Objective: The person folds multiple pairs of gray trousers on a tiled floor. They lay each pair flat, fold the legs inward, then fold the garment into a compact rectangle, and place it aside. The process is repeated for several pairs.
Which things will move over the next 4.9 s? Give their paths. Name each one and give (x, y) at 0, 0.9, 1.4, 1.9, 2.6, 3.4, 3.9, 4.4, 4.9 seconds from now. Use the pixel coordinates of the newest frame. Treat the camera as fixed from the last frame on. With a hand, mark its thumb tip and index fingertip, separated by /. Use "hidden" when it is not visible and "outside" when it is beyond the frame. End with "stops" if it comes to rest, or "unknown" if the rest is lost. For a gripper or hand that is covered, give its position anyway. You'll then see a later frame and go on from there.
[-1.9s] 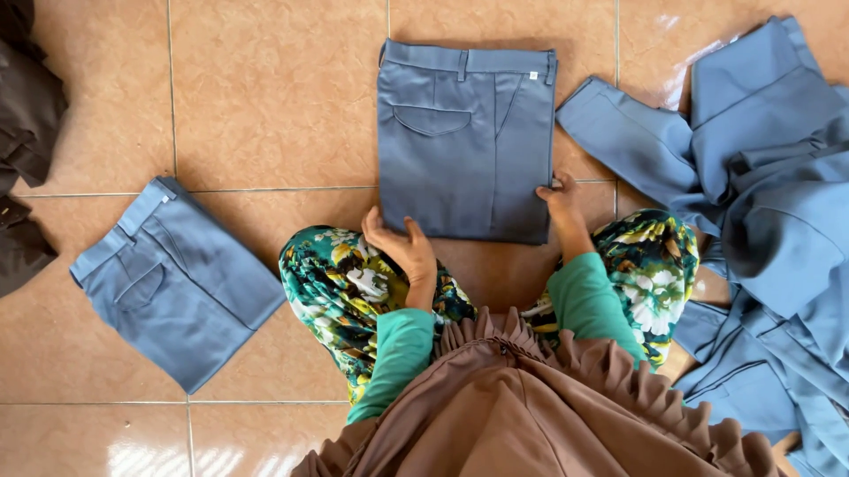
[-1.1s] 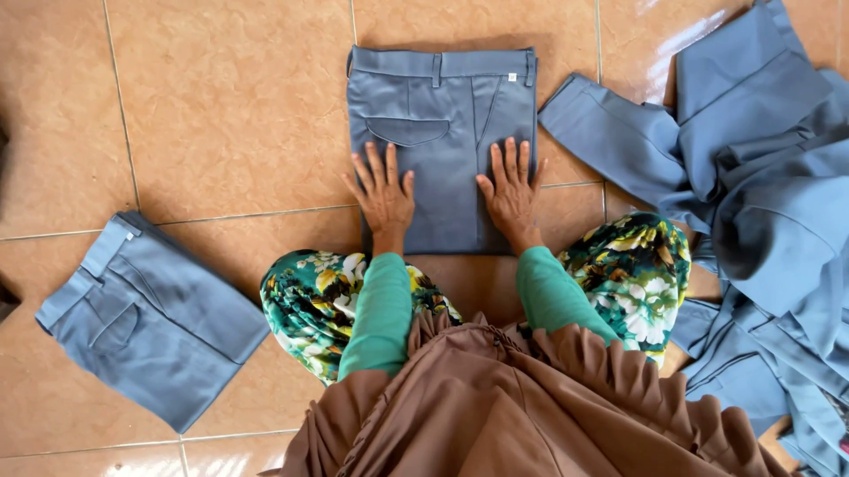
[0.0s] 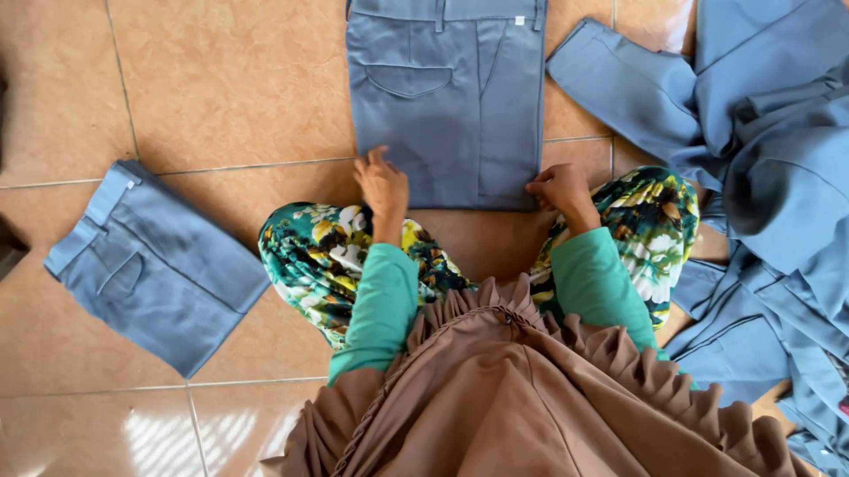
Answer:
folded gray-blue trousers with white tag: (448, 101) (452, 99) (448, 101) (435, 103) (390, 99) (172, 267) (176, 265) (191, 264) (193, 264)
folded gray-blue trousers with white tag: (157, 266) (157, 266) (157, 266) (157, 266) (157, 266) (157, 266) (218, 275) (274, 282) hidden
left hand: (385, 169)/(385, 151) (358, 172)/(353, 177) (401, 187)/(386, 193) (470, 178)/(458, 194) (385, 184)/(380, 175) (242, 304)/(241, 306) (247, 290)/(243, 314) (251, 337)/(233, 364) (247, 343)/(197, 374)
right hand: (532, 186)/(533, 185) (536, 197)/(543, 189) (525, 184)/(540, 176) (492, 187)/(503, 185) outside (149, 174)/(139, 146) (152, 172)/(131, 145) (246, 193)/(243, 162) (261, 203)/(257, 170)

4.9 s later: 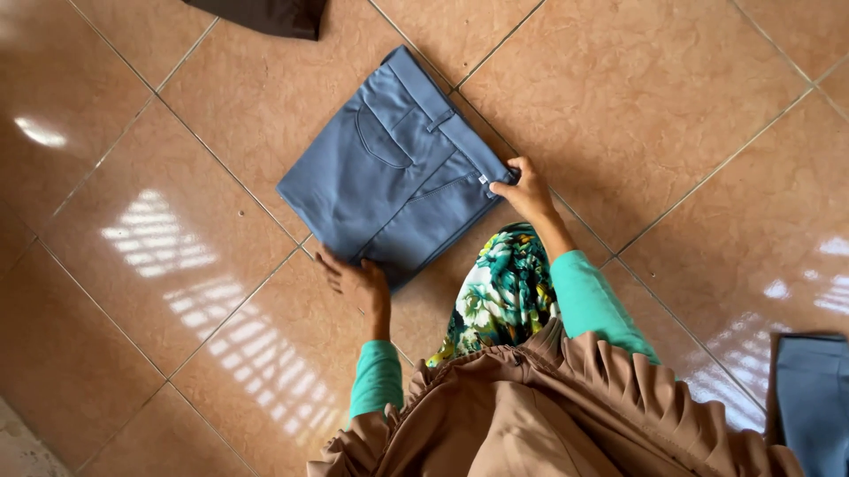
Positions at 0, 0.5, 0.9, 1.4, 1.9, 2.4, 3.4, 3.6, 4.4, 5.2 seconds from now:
gray-blue trousers: outside outside outside outside outside outside outside outside outside (766, 445)
left hand: (366, 260)/(316, 246) (475, 181)/(458, 153) (497, 176)/(482, 145) (571, 198)/(562, 166) (660, 265)/(659, 230) (812, 448)/(834, 420) outside outside outside outside
right hand: (490, 187)/(509, 162) (485, 180)/(490, 146) (508, 179)/(521, 144) (583, 208)/(610, 179) (677, 286)/(725, 275) outside outside outside outside outside

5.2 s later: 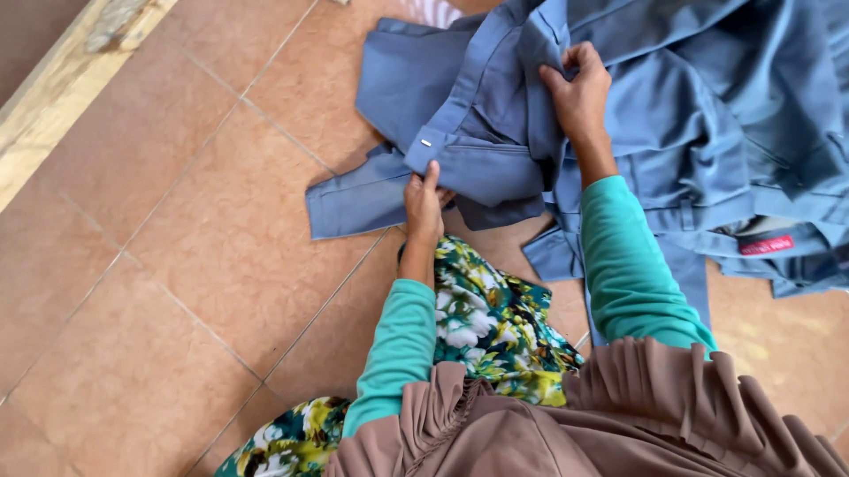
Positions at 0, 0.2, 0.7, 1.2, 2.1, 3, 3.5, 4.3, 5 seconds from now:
gray-blue trousers: (511, 113) (462, 119) (434, 136) (435, 138) (327, 207) (320, 281) (325, 281) (320, 272) (322, 283)
left hand: (433, 163)/(436, 156) (348, 175)/(354, 167) (299, 227)/(310, 229) (316, 215)/(329, 223) (200, 383)/(226, 374) (197, 422)/(241, 405) (220, 404)/(233, 378) (238, 369)/(257, 357) (248, 399)/(270, 367)
right hand: (545, 70)/(564, 67) (419, 106)/(434, 113) (355, 116)/(343, 122) (337, 247)/(328, 243) (298, 265)/(309, 273) (360, 312)/(354, 316) (359, 265)/(363, 247) (322, 224)/(355, 192) (341, 221)/(339, 222)

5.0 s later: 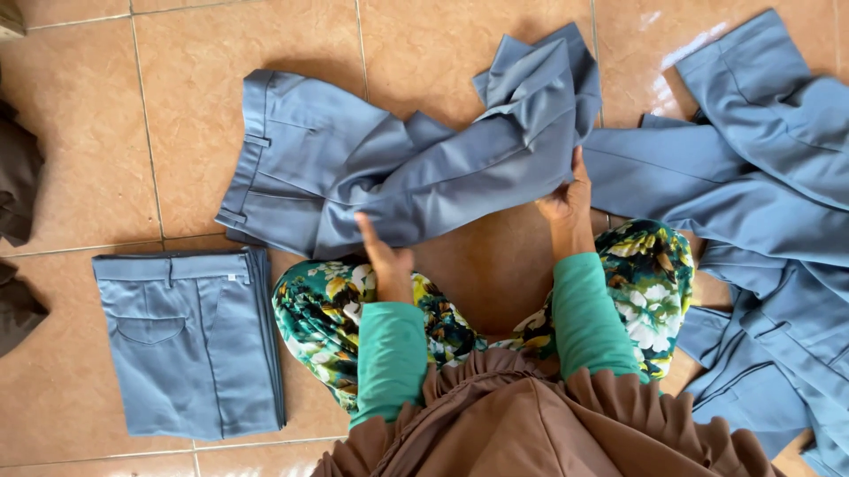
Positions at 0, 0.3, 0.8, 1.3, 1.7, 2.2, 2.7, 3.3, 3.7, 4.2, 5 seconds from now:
gray-blue trousers: (418, 166) (429, 158) (384, 164) (375, 163) (393, 159) (397, 153) (399, 150) (402, 165) (402, 169) (404, 169) (408, 174)
left hand: (356, 216)/(378, 204) (389, 177)/(403, 171) (272, 194)/(289, 196) (342, 188)/(314, 178) (366, 212)/(355, 183) (373, 215)/(366, 193) (389, 191)/(400, 198) (337, 193)/(340, 198) (363, 207)/(353, 226) (384, 222)/(378, 238) (451, 146)/(451, 116)
right hand: (575, 146)/(559, 143) (588, 145)/(587, 145) (548, 201)/(554, 191) (526, 224)/(532, 207) (583, 123)/(598, 101) (582, 126)/(584, 104) (504, 78)/(517, 81) (574, 111)/(591, 98) (577, 159)/(607, 129) (576, 168)/(598, 143) (545, 155)/(564, 130)

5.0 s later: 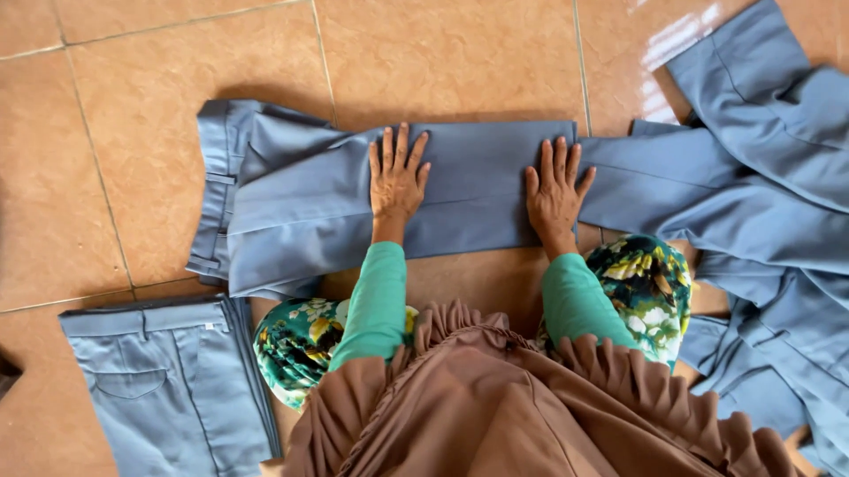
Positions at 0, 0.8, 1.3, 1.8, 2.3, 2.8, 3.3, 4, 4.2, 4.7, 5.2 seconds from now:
gray-blue trousers: (385, 196) (379, 192) (466, 230) (523, 223) (482, 201) (422, 198) (398, 198) stops
left hand: (429, 164)/(425, 132) (416, 207)/(394, 183) (518, 232)/(508, 201) (517, 167)/(533, 149) (398, 142)/(391, 132) (362, 125)/(343, 111) (409, 210)/(384, 181) (418, 193)/(396, 172) (473, 177)/(461, 148) (486, 190)/(467, 161) (438, 216)/(415, 193)
right hand: (528, 168)/(547, 141) (540, 185)/(557, 174) (782, 188)/(767, 160) (808, 165)/(787, 124) (701, 152)/(687, 131) (563, 161)/(565, 139) (494, 183)/(498, 161) (548, 174)/(573, 153) (476, 179)/(481, 152) (495, 182)/(509, 152) (552, 188)/(576, 162)

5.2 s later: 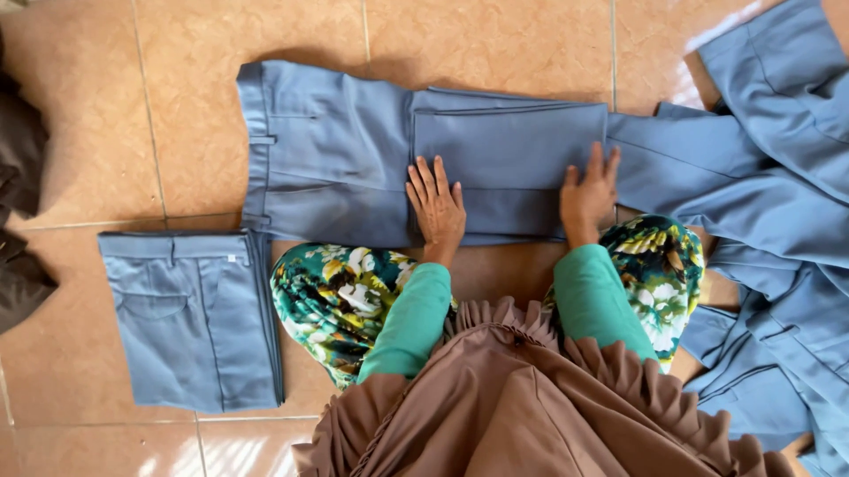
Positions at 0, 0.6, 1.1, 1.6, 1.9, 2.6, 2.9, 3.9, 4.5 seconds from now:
gray-blue trousers: (422, 162) (481, 161) (466, 159) (451, 162) (455, 158) stops
left hand: (457, 183)/(437, 157) (477, 205)/(465, 178) (481, 149)/(484, 140) (388, 193)/(369, 184) (386, 207)/(369, 193) (428, 175)/(414, 151) (459, 176)/(447, 151) (466, 175)/(456, 149) (461, 190)/(453, 162)
right hand: (571, 170)/(597, 144) (650, 184)/(652, 143) (480, 163)/(495, 116) (529, 172)/(549, 150) (539, 167)/(560, 142) (506, 180)/(518, 152) (466, 171)/(467, 149) (470, 173)/(473, 148) (475, 188)/(476, 161)

